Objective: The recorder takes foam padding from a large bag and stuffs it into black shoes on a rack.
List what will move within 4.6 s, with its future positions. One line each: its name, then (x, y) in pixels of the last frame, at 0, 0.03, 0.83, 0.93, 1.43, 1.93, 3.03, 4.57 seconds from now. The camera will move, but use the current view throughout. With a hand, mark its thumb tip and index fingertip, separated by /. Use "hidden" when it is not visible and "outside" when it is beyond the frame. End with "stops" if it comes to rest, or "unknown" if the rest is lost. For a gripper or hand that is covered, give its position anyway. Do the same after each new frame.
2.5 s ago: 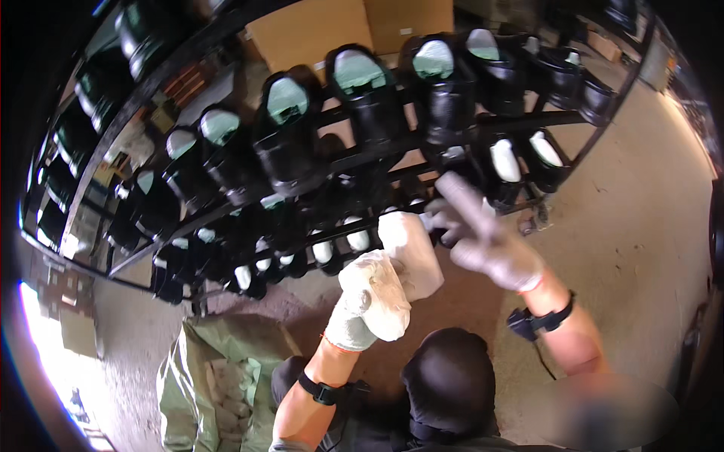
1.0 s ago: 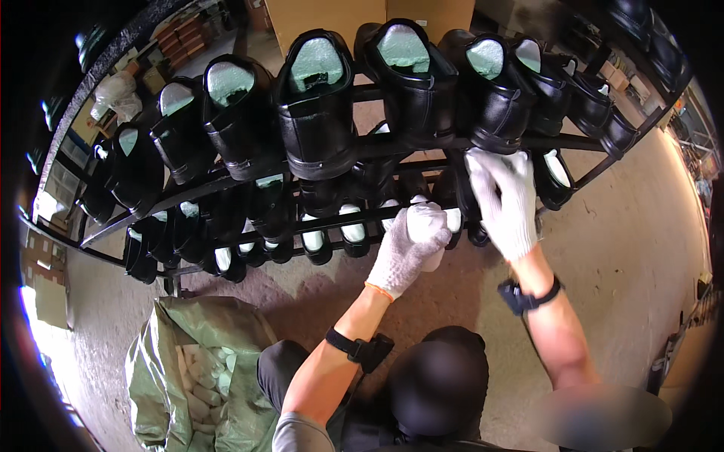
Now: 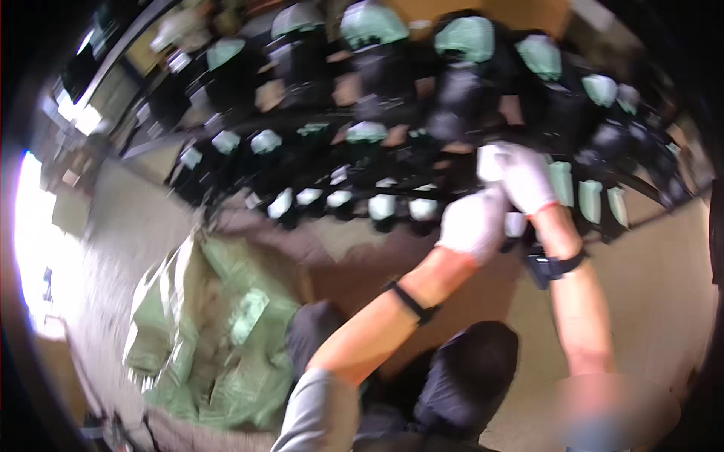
white foam pad: (490, 164) (490, 168) (505, 166) stops
white foam pad: hidden hidden hidden hidden (270, 243) (430, 143) (458, 149) (456, 150)
white foam pad: hidden hidden hidden hidden (251, 275) (431, 219) (431, 247) (394, 150)
left hand: (503, 212)/(498, 202) (506, 214)/(500, 205) (256, 323)/(247, 316) (265, 327)/(260, 315) (242, 286)/(265, 266) (426, 247)/(429, 211) (415, 265)/(418, 225) (265, 337)/(253, 318)
right hand: (497, 156)/(499, 159) (499, 154)/(504, 156) (259, 317)/(259, 299) (262, 295)/(261, 281) (277, 265)/(278, 226) (446, 119)/(457, 109) (448, 136)/(454, 137) (242, 314)/(234, 305)

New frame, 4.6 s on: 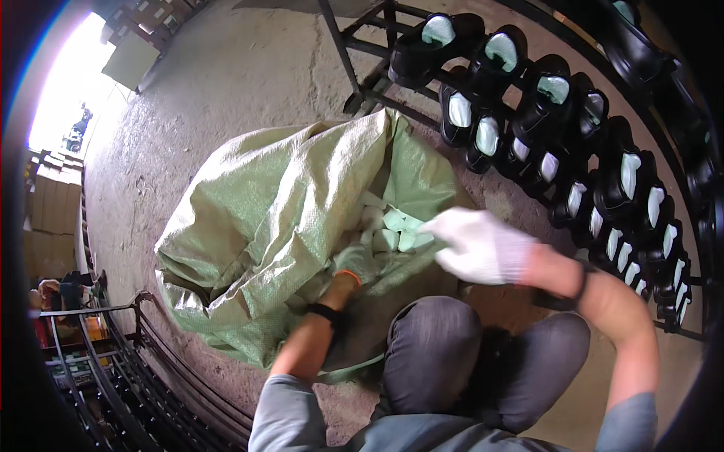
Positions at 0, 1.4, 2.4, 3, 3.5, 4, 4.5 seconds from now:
white foam pad: hidden (634, 190) (625, 133) stops
white foam pad: hidden (564, 202) (545, 169) (604, 110) (568, 108) (591, 105) (591, 105)
white foam pad: hidden (622, 280) (602, 217) (579, 191) (573, 176) (585, 123) (572, 95)
left hand: (380, 261)/(378, 234) (546, 210)/(563, 167) (532, 183)/(531, 142) (542, 207)/(540, 170) (554, 190)/(553, 157) (530, 169)/(524, 127) (520, 154)/(523, 89)
right hand: (445, 251)/(430, 230) (639, 191)/(644, 167) (601, 191)/(622, 158) (604, 95)/(617, 107) (566, 94)/(577, 105) (546, 131)/(554, 111) (544, 155)/(528, 88)

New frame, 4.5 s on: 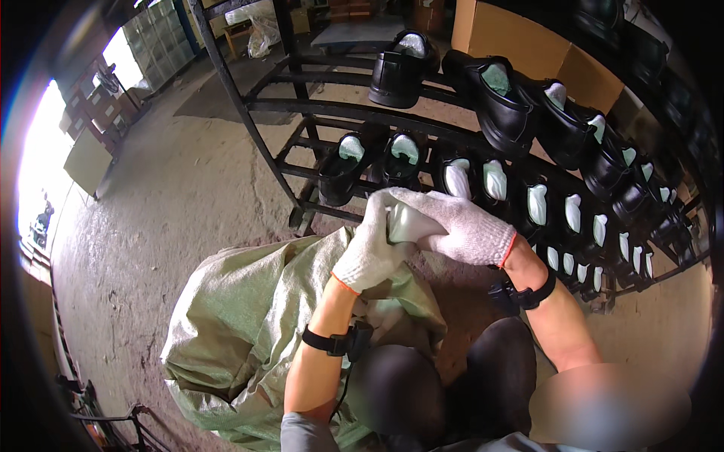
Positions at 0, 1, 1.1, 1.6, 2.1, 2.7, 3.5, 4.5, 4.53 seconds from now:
white foam pad: (412, 223) (404, 155) (394, 151) (404, 154) stops
white foam pad: hidden hidden hidden (353, 319) (368, 298) (338, 160) (354, 147) hidden hidden
white foam pad: hidden hidden hidden hidden (361, 333) (336, 205) (367, 217) (387, 142) (398, 121)
white foam pad: hidden hidden hidden hidden (396, 332) (419, 259) (419, 259) (458, 250) (483, 227)
left hand: (410, 245)/(397, 194) (364, 316)/(368, 310) (352, 327)/(348, 310) (369, 338)/(361, 328) (366, 341)/(353, 325) (333, 221)/(336, 190) (367, 238)/(367, 210) (354, 180)/(384, 131) (361, 160)/(389, 117)
right hand: (425, 241)/(398, 197) (399, 144)/(405, 142) (389, 143)/(395, 139) (372, 329)/(367, 323) (384, 302)/(372, 276) (332, 147)/(342, 137) (353, 145)/(361, 143) (449, 268)/(445, 250) (463, 252)/(463, 225)

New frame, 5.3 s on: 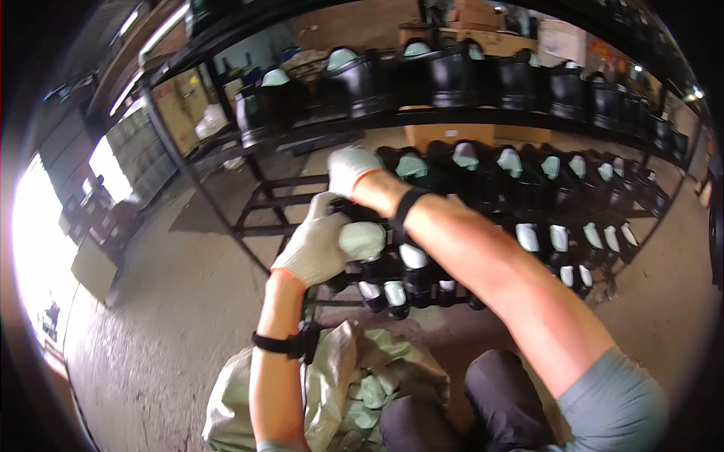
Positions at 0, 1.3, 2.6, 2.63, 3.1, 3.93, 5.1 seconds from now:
large green woven sack: (334, 390) (334, 390) (334, 390) (334, 390) (303, 424) (283, 444) (315, 433)
white foam pad: (362, 241) (440, 190) (407, 156) (406, 157) (403, 173) stops
left hand: (350, 255)/(354, 231) (409, 176)/(449, 190) (424, 234)/(404, 222) (420, 253)/(406, 244) (266, 398)/(247, 376) (185, 425)/(201, 431) outside
right hand: (334, 180)/(341, 176) (452, 210)/(444, 171) (404, 149)/(410, 144) (406, 146)/(414, 139) (358, 357)/(329, 341) (311, 384)/(283, 371) (304, 328)/(297, 317)

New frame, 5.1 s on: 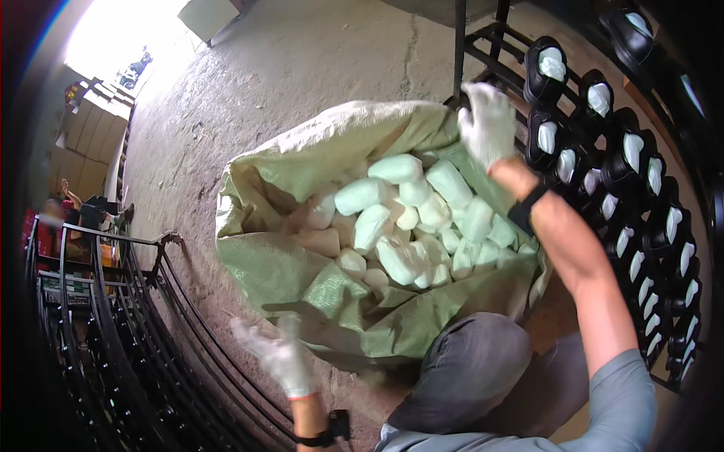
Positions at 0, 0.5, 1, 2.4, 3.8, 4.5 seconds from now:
white foam pad: hidden (433, 217) (650, 236) (706, 153) hidden hidden
left hand: (284, 319)/(240, 315) (283, 321)/(261, 306) (518, 238)/(538, 202) (439, 260)/(439, 233) (481, 265)/(478, 226) unknown
right hand: (469, 116)/(471, 98) (441, 217)/(444, 185) (652, 258)/(646, 238) unknown

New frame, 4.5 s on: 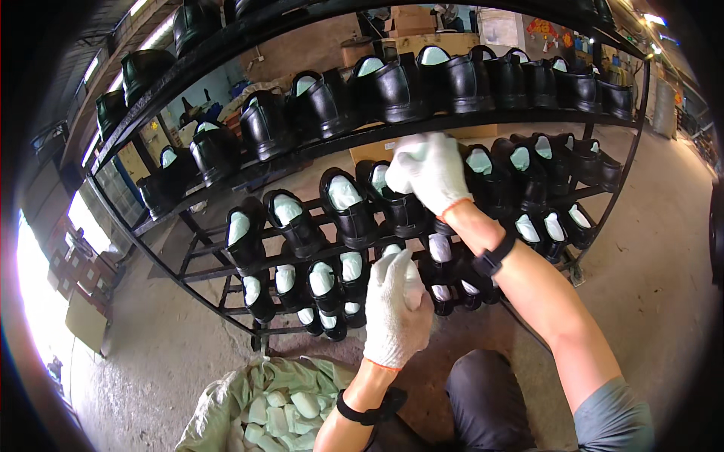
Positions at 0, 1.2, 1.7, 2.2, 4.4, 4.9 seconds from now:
white foam pad: (403, 172) (387, 186) stops
white foam pad: (398, 266) (404, 268) (495, 173) (437, 176) hidden (438, 180)
white foam pad: (412, 292) (388, 317) (463, 241) (470, 275) hidden (486, 170)
bunch of white foam pads: hidden hidden hidden hidden (262, 413) (323, 392)
left hand: (414, 290)/(405, 249) (390, 296)/(377, 253) (484, 248)/(491, 215) (481, 261)/(477, 234) (283, 416)/(271, 402) (257, 420)/(244, 406)
right hand: (407, 161)/(418, 147) (417, 223)/(414, 205) (504, 159)/(497, 148) (434, 181)/(440, 179) (332, 379)/(324, 368) (319, 420)/(315, 413)

